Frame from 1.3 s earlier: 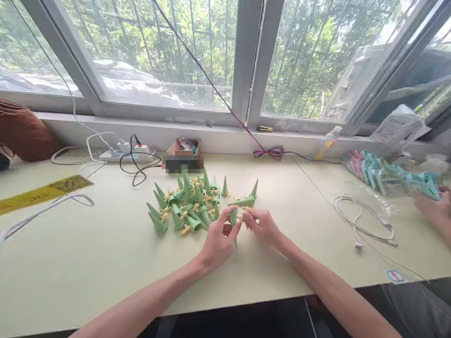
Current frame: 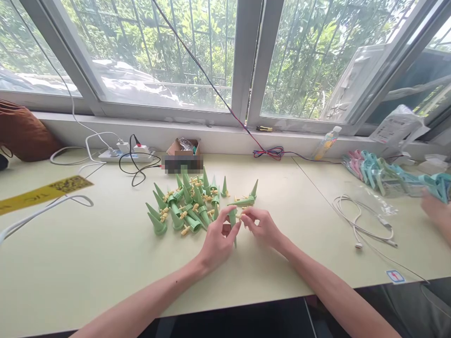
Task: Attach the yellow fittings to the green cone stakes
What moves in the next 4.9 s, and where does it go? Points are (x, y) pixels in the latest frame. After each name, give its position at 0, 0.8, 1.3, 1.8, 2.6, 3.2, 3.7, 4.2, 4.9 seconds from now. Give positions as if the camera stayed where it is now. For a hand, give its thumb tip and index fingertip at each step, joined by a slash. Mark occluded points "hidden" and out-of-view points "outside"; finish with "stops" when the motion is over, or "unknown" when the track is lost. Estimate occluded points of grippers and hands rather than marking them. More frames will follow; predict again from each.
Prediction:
green cone stake: (233, 220) (233, 219) (233, 219) (234, 220) (234, 219) (238, 221) (233, 218) (235, 218) (265, 190)
small yellow fitting: (239, 217) (240, 218) (239, 218) (239, 218) (240, 218) (245, 215) (238, 219) (253, 207) (268, 194)
left hand: (240, 223)/(238, 209) (241, 223)/(238, 210) (241, 224)/(238, 209) (241, 224)/(238, 210) (241, 223)/(239, 209) (242, 226)/(244, 217) (238, 221)/(239, 221) (238, 221)/(238, 214) (239, 226)/(241, 226)
right hand: (242, 216)/(243, 222) (243, 214)/(248, 227) (243, 216)/(245, 224) (242, 217)/(242, 223) (243, 214)/(251, 227) (247, 207)/(251, 224) (239, 225)/(235, 219) (240, 222)/(241, 228) (266, 189)/(266, 198)

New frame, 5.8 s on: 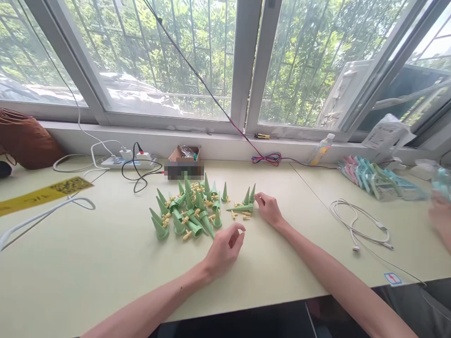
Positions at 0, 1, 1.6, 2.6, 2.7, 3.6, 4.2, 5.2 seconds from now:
left hand: (243, 235)/(245, 235) (251, 252)/(257, 253) (249, 251)/(256, 253) (250, 252)/(256, 254) (250, 252)/(256, 254) (222, 239)/(230, 233) (146, 194)/(164, 193) (158, 179)/(183, 184)

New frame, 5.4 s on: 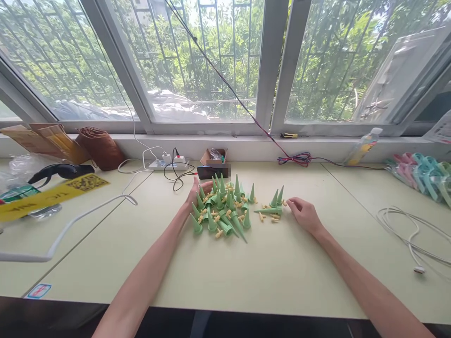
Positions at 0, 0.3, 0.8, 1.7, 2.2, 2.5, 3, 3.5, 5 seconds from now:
pile of green cone stakes with yellow fittings: (223, 208) (224, 209) (227, 210) (236, 209) stops
left hand: (196, 175)/(218, 182) (199, 176)/(221, 183) (207, 176)/(226, 182) (191, 181)/(210, 186) (194, 195)/(206, 197) (194, 204)/(201, 200) (266, 226)/(273, 229) (272, 228)/(274, 230) (275, 223)/(273, 203)
right hand: (288, 201)/(288, 207) (288, 202)/(287, 207) (287, 202)/(287, 207) (287, 202)/(287, 207) (287, 201)/(287, 207) (291, 198)/(289, 203) (280, 207)/(275, 208) (278, 211)/(271, 209) (280, 212)/(273, 208)

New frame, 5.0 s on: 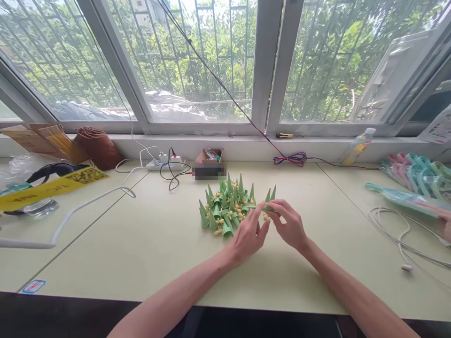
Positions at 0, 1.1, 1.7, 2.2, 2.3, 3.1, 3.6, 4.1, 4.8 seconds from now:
green cone stake: (266, 207) (258, 218) (259, 218) (261, 222) (262, 223) (254, 216) stops
small yellow fitting: hidden hidden hidden hidden hidden (263, 208) (262, 208) (263, 207) (277, 202)
left hand: (267, 222)/(265, 203) (257, 216)/(257, 204) (259, 214)/(256, 199) (261, 215)/(258, 207) (262, 216)/(258, 207) (250, 205)/(250, 209) (249, 202)/(246, 207) (251, 206)/(246, 209) (252, 207)/(251, 209)
right hand: (272, 211)/(265, 207) (267, 214)/(264, 212) (269, 213)/(267, 217) (268, 215)/(269, 217) (268, 215)/(270, 216) (268, 210)/(266, 213) (270, 213)/(264, 211) (272, 214)/(266, 211) (286, 207)/(278, 205)

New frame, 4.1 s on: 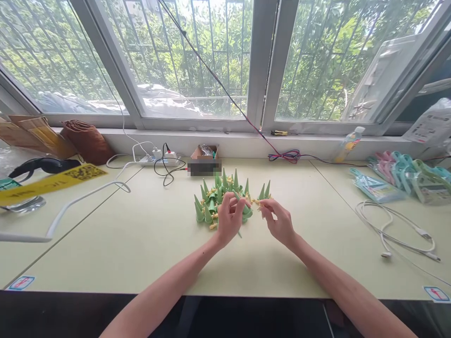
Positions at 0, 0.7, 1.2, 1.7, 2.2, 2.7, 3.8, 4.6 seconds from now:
small yellow fitting: (256, 202) (270, 197) (257, 203) (255, 212) stops
left hand: (245, 200)/(240, 204) (246, 201)/(245, 204) (247, 202)/(243, 205) (250, 204)/(242, 209) (250, 205)/(243, 210) (250, 207)/(248, 212) (252, 211)/(252, 213) (254, 213)/(254, 215)
right hand: (265, 208)/(260, 206) (279, 202)/(271, 200) (267, 209)/(261, 205) (262, 214)/(256, 213) (261, 215)/(255, 213) (258, 216)/(254, 214) (258, 217)/(255, 218) (259, 215)/(256, 219)

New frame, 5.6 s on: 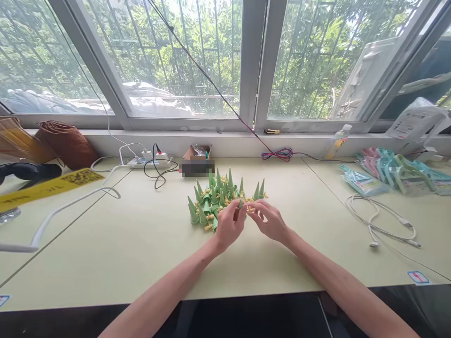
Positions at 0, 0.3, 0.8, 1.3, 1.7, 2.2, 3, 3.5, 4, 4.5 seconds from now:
left hand: (246, 208)/(244, 212) (246, 208)/(245, 211) (248, 211)/(248, 214) (244, 205)/(242, 210) (241, 200)/(239, 206) (241, 199)/(239, 207) (247, 207)/(245, 211) (248, 208)/(247, 212) (244, 202)/(244, 206) (248, 210)/(249, 211)
right hand: (251, 213)/(246, 208) (253, 213)/(246, 209) (253, 215)/(251, 221) (251, 215)/(246, 211) (251, 215)/(244, 213) (252, 217)/(245, 212) (254, 216)/(249, 218) (254, 212)/(249, 211) (254, 214)/(245, 208) (254, 214)/(249, 215)

